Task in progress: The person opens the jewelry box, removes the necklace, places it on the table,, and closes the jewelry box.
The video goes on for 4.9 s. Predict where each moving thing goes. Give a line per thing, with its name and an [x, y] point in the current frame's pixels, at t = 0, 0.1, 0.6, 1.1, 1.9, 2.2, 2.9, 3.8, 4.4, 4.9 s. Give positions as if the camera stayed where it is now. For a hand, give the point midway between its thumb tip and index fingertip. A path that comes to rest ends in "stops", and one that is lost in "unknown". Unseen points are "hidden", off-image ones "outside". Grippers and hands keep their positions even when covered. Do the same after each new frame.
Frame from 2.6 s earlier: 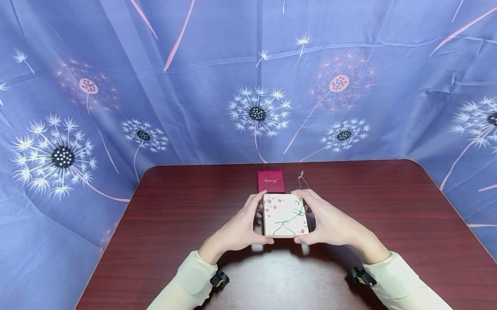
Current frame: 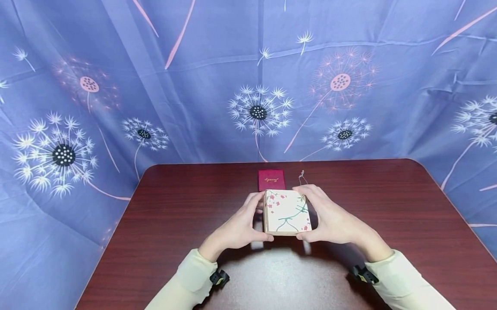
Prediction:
floral jewelry box lid: [288, 212] [289, 212] [295, 210] [307, 209] [340, 211] [353, 213] [386, 221] [393, 225] stops
black velvet insert pad: hidden hidden [269, 214] [275, 214] [282, 214] stops
right hand: [297, 214] [298, 213] [305, 212] [316, 212] [348, 213] [362, 216] [395, 223] [404, 226] [386, 206] [338, 213]

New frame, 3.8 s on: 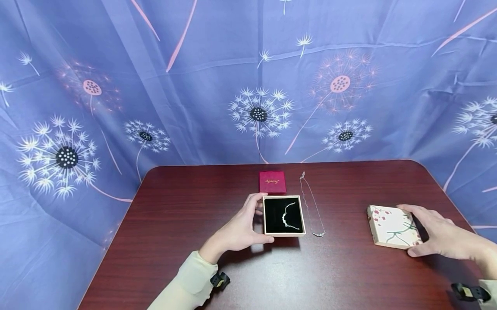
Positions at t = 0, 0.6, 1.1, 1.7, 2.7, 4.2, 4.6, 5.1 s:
cream jewelry box base: [283, 216] [284, 216] [283, 214] [281, 213] [282, 222] [281, 233] [280, 232] [281, 237]
black velvet insert pad: [283, 215] [284, 215] [283, 214] [281, 213] [282, 222] [281, 233] [280, 232] [281, 237]
silver necklace with beaded pendant: [284, 218] [285, 218] [283, 217] [282, 216] [286, 223] [284, 231] [282, 230] [284, 234]
left hand: [272, 216] [272, 216] [272, 216] [271, 217] [272, 221] [269, 233] [268, 233] [269, 237]
right hand: [406, 228] [387, 208] [339, 214] [308, 222] [307, 217] [295, 218] [293, 233] [295, 237]

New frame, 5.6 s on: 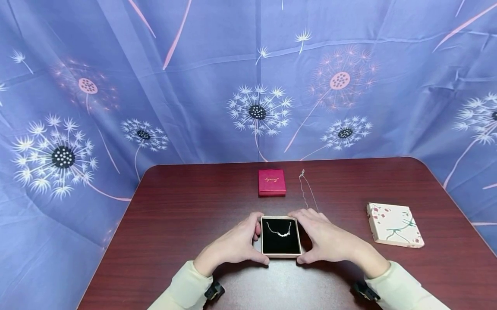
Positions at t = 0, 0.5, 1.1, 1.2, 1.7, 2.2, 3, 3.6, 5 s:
right hand: [295, 238] [295, 239] [293, 239] [291, 236] [294, 227] [297, 229] [295, 227] [297, 230] [295, 226]

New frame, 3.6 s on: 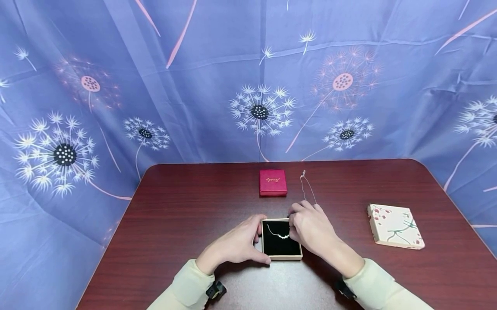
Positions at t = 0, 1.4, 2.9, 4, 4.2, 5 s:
black velvet insert pad: [281, 238] [282, 237] [282, 232] [283, 225] stops
left hand: [272, 240] [271, 238] [270, 246] [271, 230] [271, 223] [271, 225]
right hand: [299, 231] [296, 227] [292, 219] [295, 211] stops

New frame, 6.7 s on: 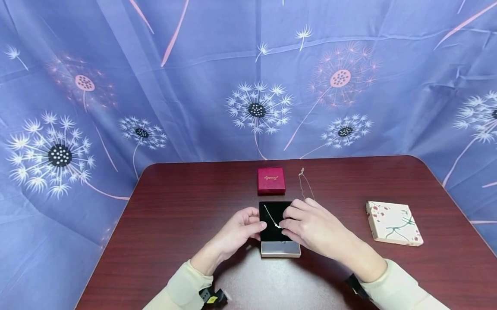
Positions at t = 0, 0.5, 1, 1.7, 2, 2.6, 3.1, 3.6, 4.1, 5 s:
silver necklace with beaded pendant: [279, 226] [278, 226] [278, 224] [277, 221] [276, 217] [274, 207] [270, 197] [271, 193] [272, 193] [281, 192]
right hand: [284, 228] [285, 227] [292, 225] [287, 221] [284, 219] [282, 207] [276, 199] [277, 192] [278, 193] [286, 196]

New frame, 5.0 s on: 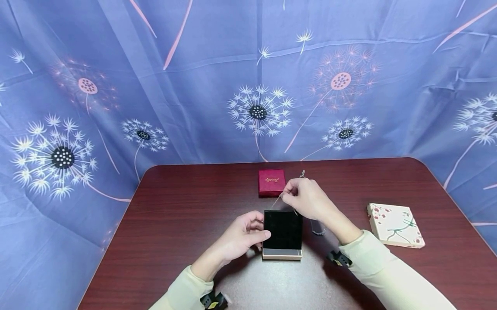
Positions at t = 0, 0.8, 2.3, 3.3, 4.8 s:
silver necklace with beaded pendant: [282, 194] [288, 194] [298, 191] [294, 194] [294, 194]
right hand: [287, 198] [293, 195] [305, 191] [300, 195] [299, 194]

